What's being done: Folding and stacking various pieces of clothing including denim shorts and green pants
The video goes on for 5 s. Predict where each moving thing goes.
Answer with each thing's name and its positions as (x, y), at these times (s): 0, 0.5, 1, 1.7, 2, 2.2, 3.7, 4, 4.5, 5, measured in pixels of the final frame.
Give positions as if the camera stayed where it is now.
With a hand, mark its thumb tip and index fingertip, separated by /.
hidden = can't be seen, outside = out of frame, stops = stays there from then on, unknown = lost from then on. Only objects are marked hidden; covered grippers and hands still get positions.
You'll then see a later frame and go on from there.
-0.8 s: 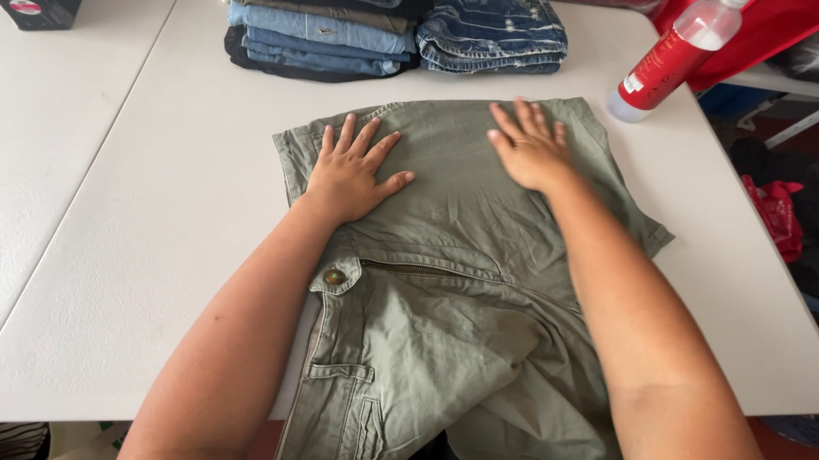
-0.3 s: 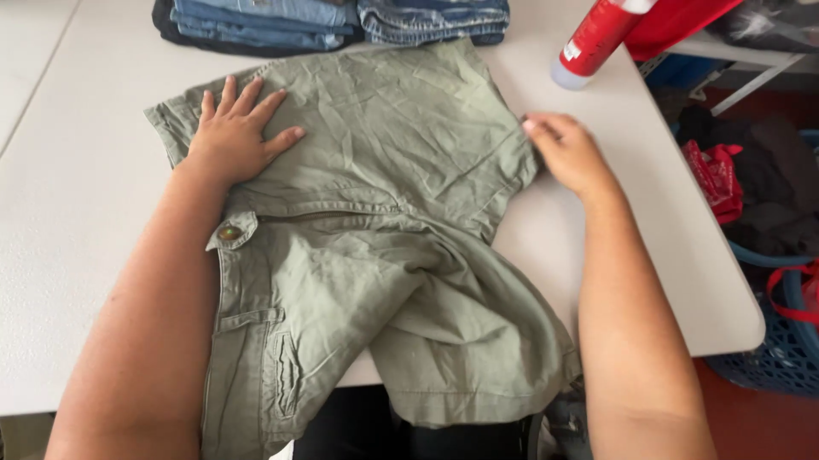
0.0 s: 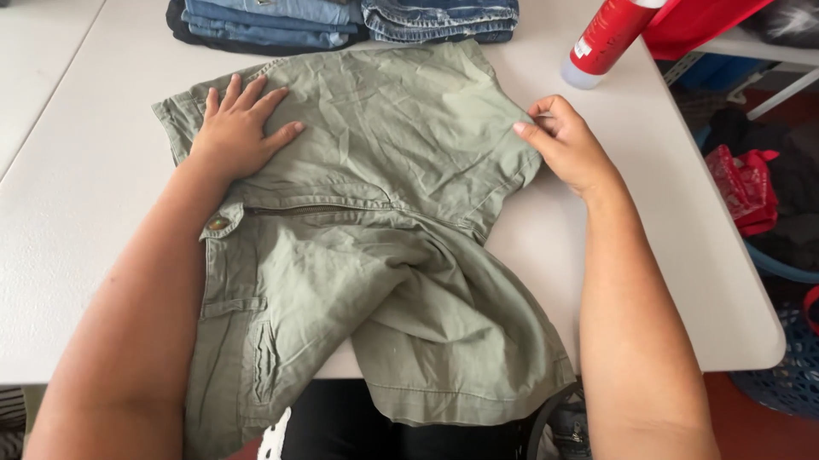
olive green shorts: (371, 227) (376, 224) (389, 225) (394, 227) (391, 233) (391, 229) (387, 209) (387, 225) (391, 161) (395, 166)
left hand: (300, 126)/(285, 88) (315, 130)/(305, 90) (400, 171)/(368, 129) (404, 195)/(385, 145) (405, 192)/(388, 140) (407, 189)/(389, 140) (275, 203)/(218, 217) (252, 193)/(254, 190) (217, 113)/(240, 111) (248, 145)/(220, 89)
right hand: (519, 128)/(527, 120) (551, 129)/(552, 104) (427, 170)/(422, 139) (533, 127)/(545, 122) (536, 122)/(551, 93) (576, 129)/(574, 105) (516, 240)/(533, 230) (558, 264)/(541, 228) (614, 130)/(581, 146) (568, 172)/(573, 111)

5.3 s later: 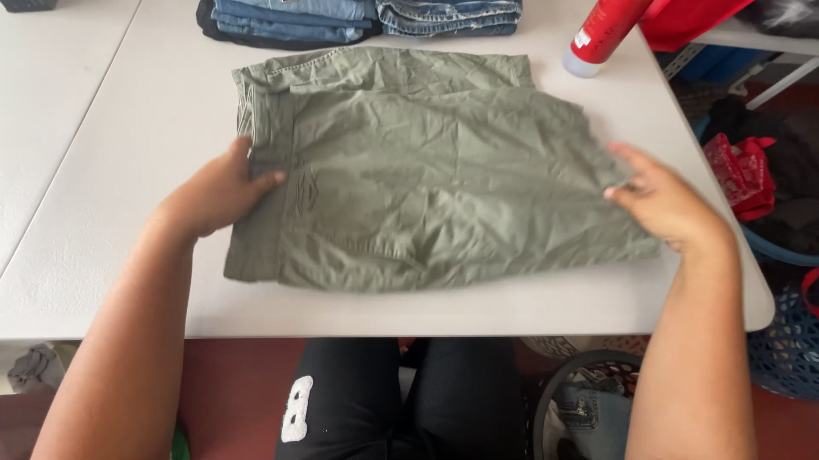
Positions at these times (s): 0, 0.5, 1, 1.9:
olive green shorts: (422, 172) (417, 170) (429, 195) (426, 194)
left hand: (278, 170)/(249, 135) (402, 194)/(398, 155) (419, 233)/(410, 191) (409, 163)/(382, 116)
right hand: (611, 190)/(612, 142) (407, 213)/(404, 164) (514, 249)/(533, 207) (435, 173)/(434, 133)

